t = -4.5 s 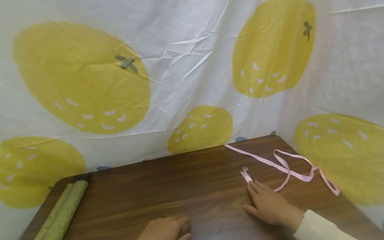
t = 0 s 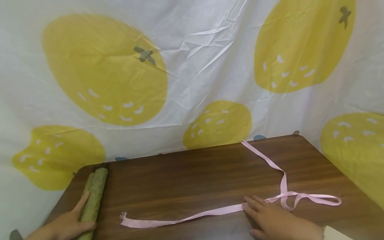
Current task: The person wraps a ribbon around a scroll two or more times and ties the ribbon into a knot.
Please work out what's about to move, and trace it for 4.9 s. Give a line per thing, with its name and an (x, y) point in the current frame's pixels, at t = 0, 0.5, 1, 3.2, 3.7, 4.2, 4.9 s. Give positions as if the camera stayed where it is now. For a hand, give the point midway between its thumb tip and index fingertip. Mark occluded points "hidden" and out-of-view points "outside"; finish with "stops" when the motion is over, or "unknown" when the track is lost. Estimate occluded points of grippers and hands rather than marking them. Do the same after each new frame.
green patterned scroll: (91, 203) (117, 204) (169, 202) (196, 195) (200, 198) (209, 203) (215, 205)
pink ribbon: (276, 198) (276, 198) (276, 199) hidden hidden hidden (246, 203)
left hand: (98, 198) (123, 194) (168, 197) unknown
right hand: (239, 212) (239, 213) (238, 212) (179, 236) (185, 237) outside outside

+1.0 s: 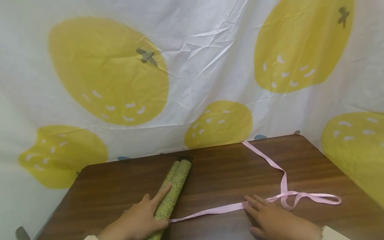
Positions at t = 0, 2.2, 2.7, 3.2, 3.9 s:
green patterned scroll: (169, 197) (196, 191) (199, 195) (209, 200) (214, 202)
pink ribbon: (276, 197) hidden hidden hidden (246, 202)
right hand: (239, 211) (180, 234) (186, 235) outside outside

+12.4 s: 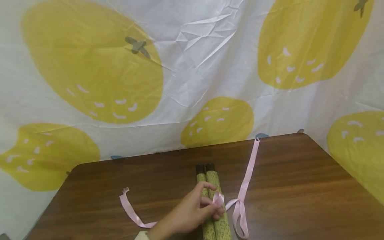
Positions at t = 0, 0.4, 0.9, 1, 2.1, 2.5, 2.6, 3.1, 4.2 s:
pink ribbon: (238, 203) (235, 201) (234, 207) (234, 207) (235, 208) (225, 202) (225, 199) (225, 204) (222, 206)
left hand: (214, 192) (212, 199) (212, 197) (212, 196) (214, 195) (216, 197) (217, 200) (220, 206) (219, 206)

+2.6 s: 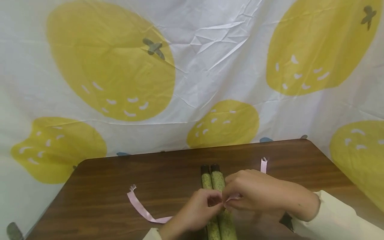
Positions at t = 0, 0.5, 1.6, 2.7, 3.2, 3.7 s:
right hand: (221, 199) (218, 186) (224, 193) (226, 199) (228, 199) unknown

